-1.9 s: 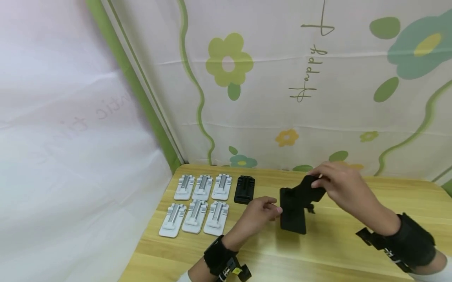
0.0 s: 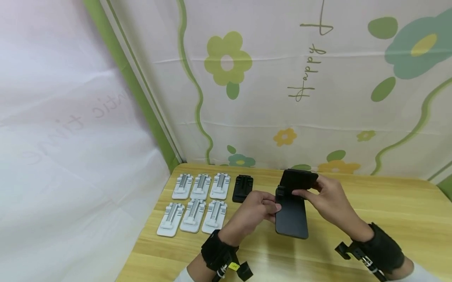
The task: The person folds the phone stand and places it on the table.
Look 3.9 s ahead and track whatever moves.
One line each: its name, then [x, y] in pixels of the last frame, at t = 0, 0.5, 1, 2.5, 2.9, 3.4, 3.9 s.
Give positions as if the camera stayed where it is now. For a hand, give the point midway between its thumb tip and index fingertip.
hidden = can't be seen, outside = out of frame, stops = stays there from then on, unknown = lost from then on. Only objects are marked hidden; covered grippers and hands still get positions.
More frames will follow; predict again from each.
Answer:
black folding phone stand: [293, 204] [287, 206] [284, 208] [279, 198] stops
left hand: [280, 203] [277, 208] [275, 206] [267, 192] [269, 190] [273, 192] [279, 207]
right hand: [295, 189] [294, 181] [294, 188] [285, 192] [286, 194] [287, 197] [284, 204]

